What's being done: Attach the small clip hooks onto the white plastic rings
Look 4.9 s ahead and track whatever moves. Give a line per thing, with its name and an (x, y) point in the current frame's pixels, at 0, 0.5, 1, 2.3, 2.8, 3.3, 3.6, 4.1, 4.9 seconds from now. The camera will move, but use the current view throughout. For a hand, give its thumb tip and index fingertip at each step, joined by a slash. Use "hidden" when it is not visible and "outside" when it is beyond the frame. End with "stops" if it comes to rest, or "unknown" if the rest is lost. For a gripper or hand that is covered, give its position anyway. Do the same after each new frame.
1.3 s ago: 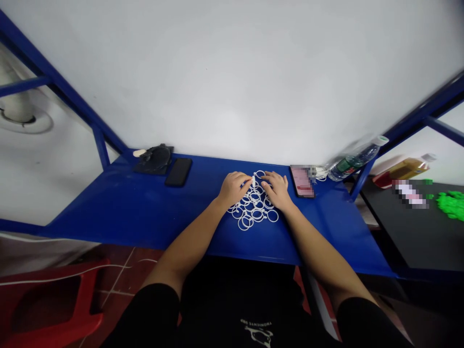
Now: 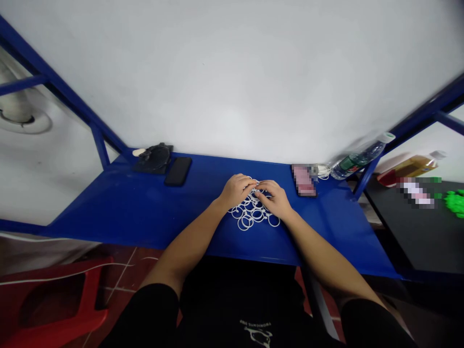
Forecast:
pile of white plastic rings: (252, 209) (252, 209) (252, 209) (253, 192) (253, 193) (251, 189) (252, 184) (256, 182) (259, 173)
left hand: (256, 184)/(256, 185) (256, 186)/(256, 188) (254, 186)/(255, 189) (257, 200)/(251, 177) (247, 224)/(254, 185) (252, 201)/(247, 178) (253, 190)/(246, 174) (245, 184)/(241, 169) (248, 189)/(236, 169)
right hand: (255, 193)/(254, 190) (255, 192)/(254, 191) (255, 192)/(253, 192) (256, 199)/(260, 177) unknown

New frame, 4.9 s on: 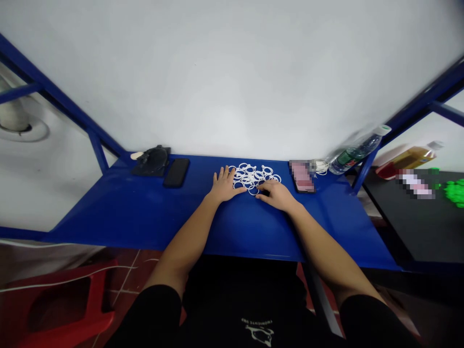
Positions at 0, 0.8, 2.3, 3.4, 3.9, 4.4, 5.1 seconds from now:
white plastic ring: (253, 190) (242, 190) (248, 186) (253, 187) (255, 189) (260, 200) (252, 207)
left hand: (247, 188)/(235, 168) (241, 187)/(234, 189) (250, 189)/(250, 184) (252, 185)/(254, 186) (253, 186)/(256, 187) (257, 194)/(258, 193) (245, 186)/(245, 182)
right hand: (257, 196)/(255, 190) (254, 198)/(249, 193) (266, 184)/(270, 188) (258, 188)/(251, 184) (260, 190)/(253, 186) (263, 195)/(259, 198) (256, 197)/(252, 192)

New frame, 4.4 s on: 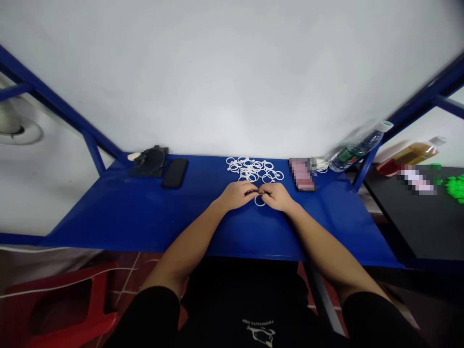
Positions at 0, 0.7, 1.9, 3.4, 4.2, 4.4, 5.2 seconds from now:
white plastic ring: (260, 200) (251, 206) stops
white plastic ring: hidden (246, 188) (258, 186) (260, 186) (265, 193) (262, 193) (263, 187)
left hand: (256, 193)/(257, 192) (244, 186)/(244, 181) (258, 191)/(259, 190) (261, 198)/(263, 195) (250, 187)/(251, 182) (253, 199)/(258, 191) (252, 198)/(256, 199)
right hand: (263, 195)/(259, 197) (256, 197)/(251, 191) (262, 185)/(259, 191) (265, 187)/(258, 187) (265, 189)/(257, 191) (266, 188)/(257, 190) (264, 185)/(259, 186)

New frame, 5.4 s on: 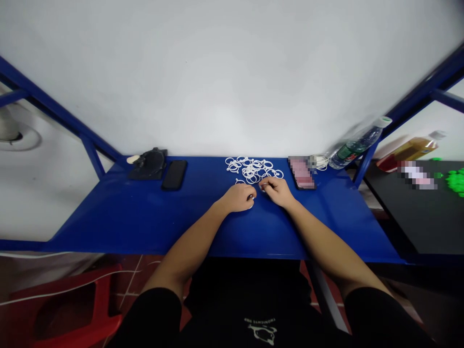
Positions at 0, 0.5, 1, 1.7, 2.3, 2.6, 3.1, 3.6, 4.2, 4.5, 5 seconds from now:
white plastic ring: (262, 188) (261, 189) (262, 190) (264, 206) stops
white plastic ring: (239, 183) (239, 183) (239, 183) (240, 183) (246, 186) (249, 187) (253, 188) (254, 189) (254, 188) (252, 190) (246, 189)
left hand: (250, 198)/(254, 199) (253, 195)/(258, 193) (259, 199)/(256, 196) (242, 185)/(240, 180) (243, 182)/(243, 178) (249, 186)/(250, 184) (253, 189)/(254, 188) (252, 191)/(253, 190) (248, 190)/(254, 189) (246, 188)/(254, 191) (245, 189)/(250, 187)
right hand: (266, 185)/(260, 187) (270, 185)/(266, 190) (266, 181)/(259, 181) (257, 196)/(254, 194) (261, 189)/(254, 187) (260, 190)/(255, 189) (257, 189)/(252, 188) (256, 189)/(252, 189) (255, 190)/(253, 190) (253, 193)/(253, 194) (265, 179)/(262, 177)

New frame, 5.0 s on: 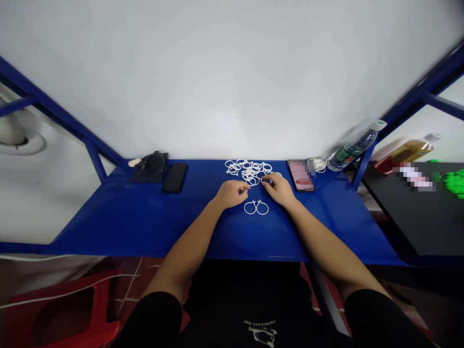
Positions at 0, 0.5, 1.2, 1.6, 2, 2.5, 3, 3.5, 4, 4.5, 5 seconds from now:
white plastic ring: (244, 191) (241, 195) (237, 210) stops
white plastic ring: (265, 181) (265, 181) (259, 184) (259, 188) (258, 185) (256, 194) (255, 195) (255, 195) (256, 194) (251, 194) (248, 200)
left hand: (244, 191)/(249, 189) (241, 187)/(249, 185) (244, 189)/(246, 191) (247, 190)/(250, 190) (249, 191)/(250, 192) (250, 192)/(251, 192) (251, 193)/(252, 196) (251, 193)/(255, 191) (253, 193)/(257, 187) (250, 188)/(254, 187) (249, 188)/(252, 190)
right hand: (263, 182)/(261, 179) (264, 183)/(262, 180) (266, 182)/(262, 175) (267, 188)/(264, 185) (266, 185)/(264, 185) (261, 193)/(258, 192) (261, 196)/(259, 197) (261, 196)/(257, 196) (262, 192)/(259, 198) (269, 180)/(269, 172) (275, 177)/(272, 168)

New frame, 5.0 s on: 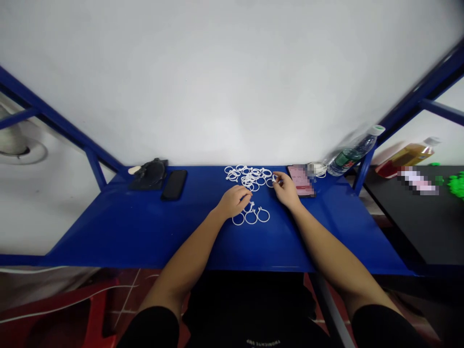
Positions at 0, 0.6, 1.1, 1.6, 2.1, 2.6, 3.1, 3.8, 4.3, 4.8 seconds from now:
white plastic ring: (276, 180) (263, 187) (262, 192) (256, 195) (246, 202) (247, 208) stops
white plastic ring: (270, 183) (270, 183) (270, 183) (270, 183) (270, 183) (266, 184) (256, 198) (256, 196) (257, 196) (256, 191)
left hand: (249, 195)/(251, 197) (254, 200)/(255, 195) (252, 198)/(254, 191) (252, 194)/(251, 198) (247, 196)/(248, 199) (252, 197)/(251, 195) (253, 195)/(248, 202) (254, 197)/(249, 204) (255, 197)/(255, 199) (243, 189)/(239, 196)
right hand: (274, 183)/(272, 173) (263, 189)/(258, 187) (270, 191)/(261, 193) (263, 196)/(251, 183) (275, 183)/(273, 174) (267, 186)/(264, 186) (257, 195)/(253, 192) (260, 195)/(256, 195) (264, 195)/(256, 199) (259, 196)/(255, 193)

